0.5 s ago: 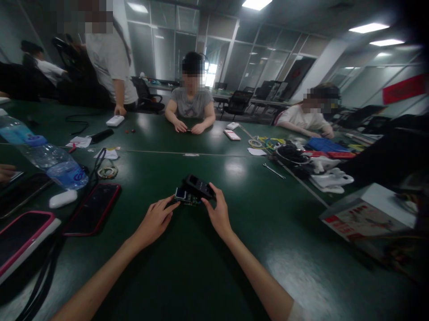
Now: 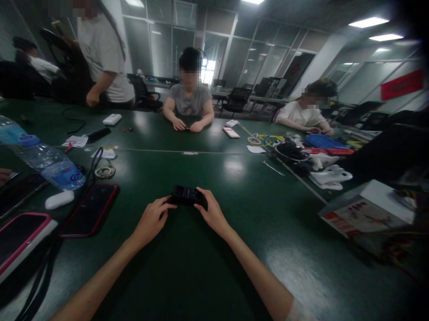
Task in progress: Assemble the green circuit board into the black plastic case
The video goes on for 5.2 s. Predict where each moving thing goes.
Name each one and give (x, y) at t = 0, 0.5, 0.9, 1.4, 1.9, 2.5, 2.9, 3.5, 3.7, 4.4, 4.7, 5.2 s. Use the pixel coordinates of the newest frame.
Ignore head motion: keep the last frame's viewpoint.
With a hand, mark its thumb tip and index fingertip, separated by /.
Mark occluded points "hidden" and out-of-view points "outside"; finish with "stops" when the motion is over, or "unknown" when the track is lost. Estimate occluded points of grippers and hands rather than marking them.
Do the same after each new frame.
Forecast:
black plastic case: (188, 195) (184, 204) (184, 204) (185, 205) (184, 204) (188, 199) (190, 199) (189, 198) (188, 197) (203, 183) (212, 185) (208, 189)
left hand: (167, 211)/(177, 207) (172, 209)/(169, 191) (174, 212)/(172, 194) (174, 212)/(173, 194) (174, 211)/(172, 192) (171, 207)/(174, 193) (171, 208)/(174, 193) (170, 208)/(174, 194) (171, 208)/(174, 193) (169, 208)/(173, 195) (167, 209)/(174, 201) (169, 212)/(178, 201)
right hand: (197, 204)/(197, 187) (196, 209)/(194, 197) (192, 213)/(194, 195) (193, 213)/(194, 197) (193, 212)/(194, 196) (195, 204)/(195, 195) (195, 207)/(199, 187) (196, 205)/(193, 195) (197, 205)/(193, 194) (211, 195)/(212, 184) (219, 195)/(218, 184) (214, 197)/(214, 185)

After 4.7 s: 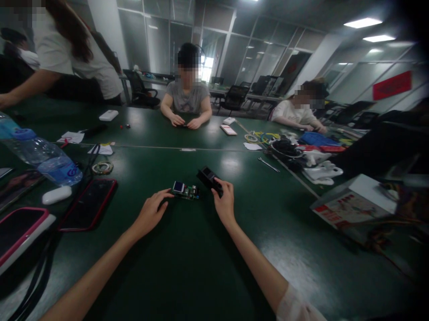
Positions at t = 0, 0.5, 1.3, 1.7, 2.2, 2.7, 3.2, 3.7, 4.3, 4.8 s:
black plastic case: (210, 180) (206, 183) (189, 187) (188, 190) (184, 193) (184, 195) (183, 196) (184, 194) (185, 192) (186, 192)
left hand: (166, 203)/(173, 196) (168, 205)/(177, 195) (168, 206)/(178, 195) (166, 204)/(175, 200) (171, 201)/(169, 186) stops
right hand: (216, 189)/(216, 178) (212, 191)/(212, 179) (200, 196)/(197, 184) (198, 199)/(193, 187) (197, 202)/(193, 193) (197, 203)/(193, 195) (197, 204)/(193, 195) (196, 203)/(193, 193) stops

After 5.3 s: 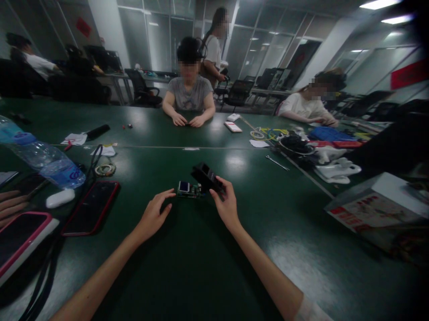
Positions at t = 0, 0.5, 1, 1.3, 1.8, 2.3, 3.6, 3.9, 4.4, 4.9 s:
black plastic case: (208, 177) (213, 183) (214, 178) (214, 178) (214, 181) (199, 183) (187, 199) stops
left hand: (170, 205)/(176, 194) (175, 210)/(182, 196) (179, 212)/(183, 197) (179, 212)/(183, 196) (178, 211)/(182, 196) (178, 211)/(182, 195) (175, 205)/(173, 188) stops
right hand: (214, 190)/(217, 178) (219, 190)/(220, 179) (210, 196)/(202, 184) (208, 198)/(199, 190) (218, 189)/(225, 177) (207, 194)/(213, 179) (196, 208)/(197, 190) stops

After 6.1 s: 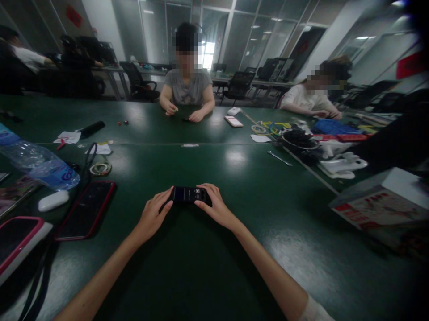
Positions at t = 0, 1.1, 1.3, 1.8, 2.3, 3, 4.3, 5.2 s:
black plastic case: (189, 194) (190, 194) (191, 193) (201, 183) (218, 179) (215, 182) (195, 191) (187, 200)
left hand: (171, 202)/(173, 188) (172, 205)/(171, 188) (172, 205)/(171, 188) (172, 206)/(174, 190) (171, 207)/(174, 199) (170, 209)/(181, 198) (168, 208)/(177, 203) (172, 204)/(170, 188)
right hand: (197, 203)/(197, 187) (199, 202)/(199, 185) (199, 202)/(199, 185) (208, 192)/(212, 178) (220, 187)/(228, 178) (218, 188)/(225, 178) (202, 199)/(204, 182) (198, 209)/(198, 189)

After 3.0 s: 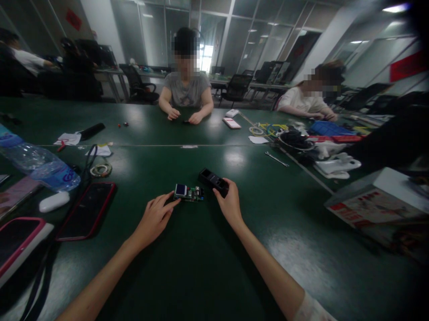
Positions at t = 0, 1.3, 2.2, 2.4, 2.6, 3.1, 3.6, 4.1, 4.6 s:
black plastic case: (214, 182) (195, 191) (186, 200) (186, 200) (186, 201) (186, 201) (187, 201) (190, 194) (191, 194)
left hand: (169, 209)/(181, 198) (168, 208)/(177, 203) (172, 204)/(170, 189) (172, 205)/(170, 189) (172, 206)/(170, 189) stops
right hand: (216, 189)/(223, 178) (201, 199)/(203, 182) (197, 208)/(197, 190) (197, 208)/(197, 189) (197, 209)/(197, 190) (197, 209)/(197, 191) (197, 209)/(197, 191) (199, 199)/(198, 190) (198, 203)/(200, 184)

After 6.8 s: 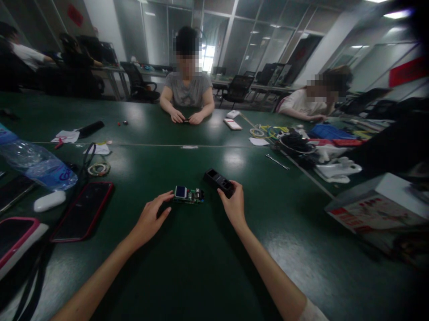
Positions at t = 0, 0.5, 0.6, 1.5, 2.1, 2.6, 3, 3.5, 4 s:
black plastic case: (219, 183) (219, 183) (219, 183) (219, 182) (196, 191) (193, 193) (192, 196) (188, 201) (190, 203)
left hand: (169, 209)/(174, 194) (169, 209)/(174, 195) (169, 209)/(174, 195) (169, 209)/(173, 196) (169, 209)/(174, 195) (169, 208)/(166, 188) (170, 207)/(168, 187) (172, 208)/(170, 190) (173, 209)/(171, 191)
right hand: (221, 190)/(230, 181) (221, 190)/(230, 180) (221, 190)/(230, 180) (221, 189)/(229, 179) (204, 200)/(207, 184) (201, 203)/(203, 184) (199, 206)/(200, 187) (199, 210)/(198, 195) (198, 213)/(199, 195)

